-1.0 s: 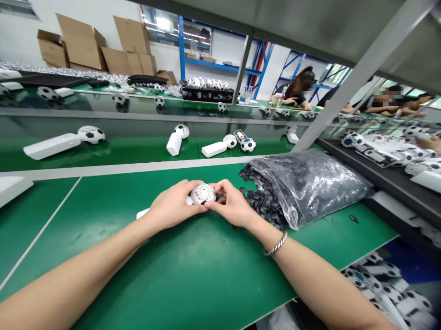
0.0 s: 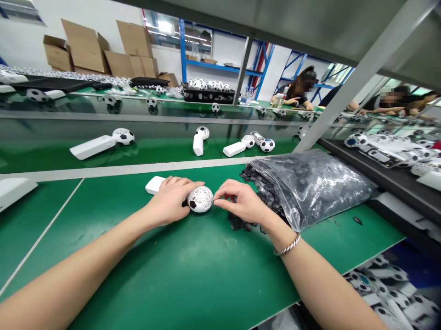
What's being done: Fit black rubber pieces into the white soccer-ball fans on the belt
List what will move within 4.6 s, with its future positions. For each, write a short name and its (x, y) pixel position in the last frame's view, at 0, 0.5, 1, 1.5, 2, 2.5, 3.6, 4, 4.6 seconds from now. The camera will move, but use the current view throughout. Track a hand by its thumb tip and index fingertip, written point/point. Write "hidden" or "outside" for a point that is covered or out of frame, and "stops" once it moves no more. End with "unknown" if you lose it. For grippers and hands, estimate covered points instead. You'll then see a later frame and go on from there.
white soccer-ball fan: (190, 196) (190, 195) (193, 196) (197, 190) (198, 193) (197, 193) (183, 186) (195, 194) (202, 198)
black rubber piece: (214, 201) (207, 205) (205, 203) (197, 206) (192, 210) (191, 210) hidden hidden hidden
black rubber piece: hidden hidden hidden (238, 193) (221, 199) (207, 210) (194, 201) hidden hidden
black rubber piece: hidden hidden hidden hidden hidden hidden (230, 198) (228, 186) (215, 196)
left hand: (191, 204)/(205, 185) (209, 209)/(204, 186) (208, 208)/(205, 188) (209, 209)/(206, 185) (200, 216)/(212, 195) (206, 217)/(213, 197) (199, 208)/(203, 185) (195, 214)/(206, 194) (196, 216)/(210, 200)
right hand: (217, 201)/(215, 201) (208, 205)/(212, 204) (205, 205)/(214, 193) (240, 196)/(240, 194) (225, 201)/(222, 201) (211, 210)/(211, 210) (233, 201)/(233, 201) (229, 188)/(227, 190) (216, 199)/(210, 195)

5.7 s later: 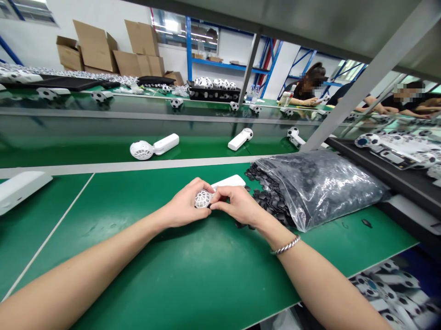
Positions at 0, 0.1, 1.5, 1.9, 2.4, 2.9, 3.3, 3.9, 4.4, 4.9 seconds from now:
white soccer-ball fan: (212, 192) (213, 193) (307, 141) stops
white soccer-ball fan: (154, 147) (154, 147) (212, 200) (192, 182) (198, 195) (205, 193) (207, 195) (200, 193) (201, 195) (203, 196)
black rubber piece: hidden hidden hidden (236, 185) (214, 197) (209, 200) (211, 201) (201, 201) stops
black rubber piece: hidden hidden hidden hidden hidden hidden (245, 188) (216, 198) (213, 204) (212, 203)
left hand: (210, 208)/(214, 195) (209, 208)/(212, 195) (215, 208)/(213, 189) (200, 191)/(187, 186) (205, 205)/(207, 176) (213, 203)/(211, 182) (213, 207)/(211, 182) (195, 198)/(214, 182) (219, 209)/(213, 185) (217, 206)/(213, 187)
right hand: (212, 206)/(214, 207) (211, 206)/(215, 205) (238, 194)/(232, 195) (239, 185)/(234, 184) (220, 197)/(218, 197) (213, 202)/(217, 195) (246, 186)/(251, 183) (223, 198)/(216, 199) (220, 204)/(212, 208) (213, 203)/(219, 195)

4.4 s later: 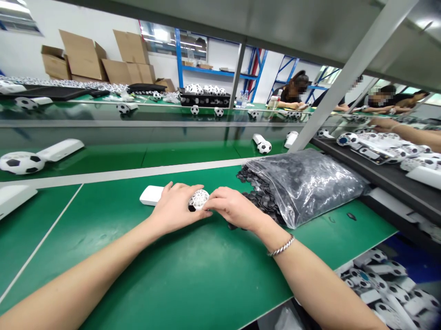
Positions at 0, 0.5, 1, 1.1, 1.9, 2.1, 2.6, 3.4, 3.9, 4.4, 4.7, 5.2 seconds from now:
white soccer-ball fan: (189, 199) (190, 200) (190, 196) (189, 192) (193, 193) (193, 192) (195, 190) (195, 193) (194, 192) (196, 191) (201, 193) (201, 197)
black rubber piece: (205, 208) (204, 206) (202, 205) (197, 208) (185, 211) (185, 212) (186, 211) (188, 211) (188, 210) hidden hidden hidden
black rubber piece: hidden hidden (237, 197) (236, 198) (213, 195) (213, 198) (208, 204) (211, 200) (201, 209) (202, 207) hidden hidden
black rubber piece: hidden hidden hidden hidden hidden hidden hidden hidden hidden hidden (223, 208) (223, 198)
left hand: (211, 212)/(205, 189) (209, 209)/(205, 191) (203, 212)/(203, 189) (201, 212)/(206, 190) (190, 217)/(206, 198) (190, 217)/(206, 199) (207, 210)/(208, 203) (201, 215)/(205, 195) (201, 214)/(205, 195) (206, 216)/(204, 194) (199, 216)/(204, 195) (191, 217)/(201, 194)
right hand: (211, 207)/(204, 211) (205, 207)/(211, 198) (238, 196)/(240, 194) (238, 197)/(239, 194) (217, 197)/(213, 195) (214, 202)/(216, 199) (214, 206)/(213, 206) (213, 202)/(208, 202) (204, 209)/(207, 209) (227, 217)/(230, 208) (226, 212)/(226, 209) (227, 205)/(223, 205)

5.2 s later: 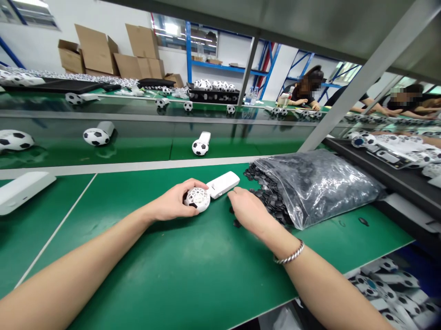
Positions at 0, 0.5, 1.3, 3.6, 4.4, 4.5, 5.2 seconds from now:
white soccer-ball fan: (209, 192) (206, 194) (205, 194) (222, 142) stops
white soccer-ball fan: hidden hidden hidden hidden (177, 222) (181, 218) (190, 199)
black rubber piece: (229, 194) (210, 200) (205, 204) hidden hidden hidden hidden
black rubber piece: hidden hidden hidden (231, 183) (228, 181) (227, 182) (203, 201)
left hand: (198, 211)/(208, 190) (195, 212)/(207, 192) (206, 208)/(207, 194) unknown
right hand: (234, 201)/(229, 202) (214, 203)/(207, 201) (207, 202)/(209, 199) (234, 182)/(230, 183) (231, 181)/(228, 182) (228, 184)/(226, 184) (207, 203)/(208, 202)

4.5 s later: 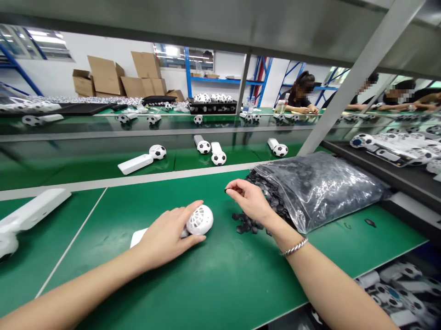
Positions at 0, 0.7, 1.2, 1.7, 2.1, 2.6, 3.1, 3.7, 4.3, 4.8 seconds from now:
white soccer-ball fan: (186, 226) (187, 206) (195, 204) (197, 202) (191, 198) (189, 197) (191, 200) (201, 198) (200, 196) (203, 195)
black rubber piece: (227, 190) (206, 209) (208, 209) (205, 211) (195, 206) (193, 206) (193, 208) hidden hidden hidden
black rubber piece: hidden hidden hidden (236, 190) (226, 195) (206, 207) (206, 209) (198, 214) (198, 214) hidden
black rubber piece: hidden hidden hidden hidden hidden hidden hidden (225, 209) (211, 214) (212, 213)
left hand: (202, 234)/(202, 202) (209, 213)/(210, 188) (209, 214)/(211, 190) (198, 210)/(208, 193) (190, 205)/(208, 189) (211, 215)/(209, 190) (210, 215)/(208, 191) (209, 222)/(218, 201) (214, 223)/(218, 201) (213, 218)/(218, 203)
right hand: (229, 191)/(227, 191) (210, 210)/(211, 209) (210, 212)/(216, 201) (237, 190)/(235, 190) (229, 196)/(224, 196) (209, 208)/(213, 207) (221, 206)/(224, 201) (229, 213)/(226, 212) (213, 214)/(213, 213) (216, 201)/(222, 202)

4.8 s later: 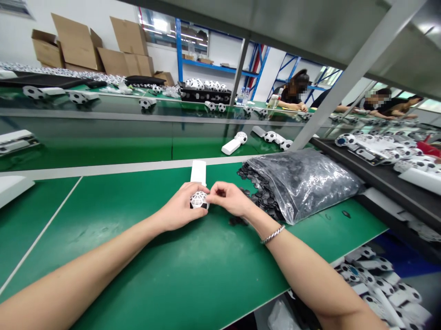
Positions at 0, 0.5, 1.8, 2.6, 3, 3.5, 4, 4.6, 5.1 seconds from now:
white soccer-ball fan: (199, 187) (180, 192) (189, 180) (155, 136) stops
white soccer-ball fan: (12, 190) (12, 190) (12, 190) outside outside (185, 194) (192, 192) stops
black rubber piece: hidden (240, 175) (197, 192) hidden hidden hidden hidden hidden hidden
black rubber piece: hidden hidden hidden hidden (230, 198) (225, 186) (208, 195) (207, 195) (204, 200)
left hand: (205, 210)/(211, 195) (211, 219)/(209, 195) (192, 189)/(194, 176) outside (96, 228)/(96, 196) (206, 202)/(198, 173) (205, 205)/(201, 185) (204, 206)/(203, 179) (207, 203)/(203, 179)
right hand: (209, 193)/(215, 194) (243, 176)/(244, 178) (203, 192)/(205, 182) (243, 189)/(243, 189) (234, 198)/(229, 198) (225, 187)/(222, 187) (214, 196)/(211, 196) (212, 197)/(205, 194) (208, 200)/(208, 200)

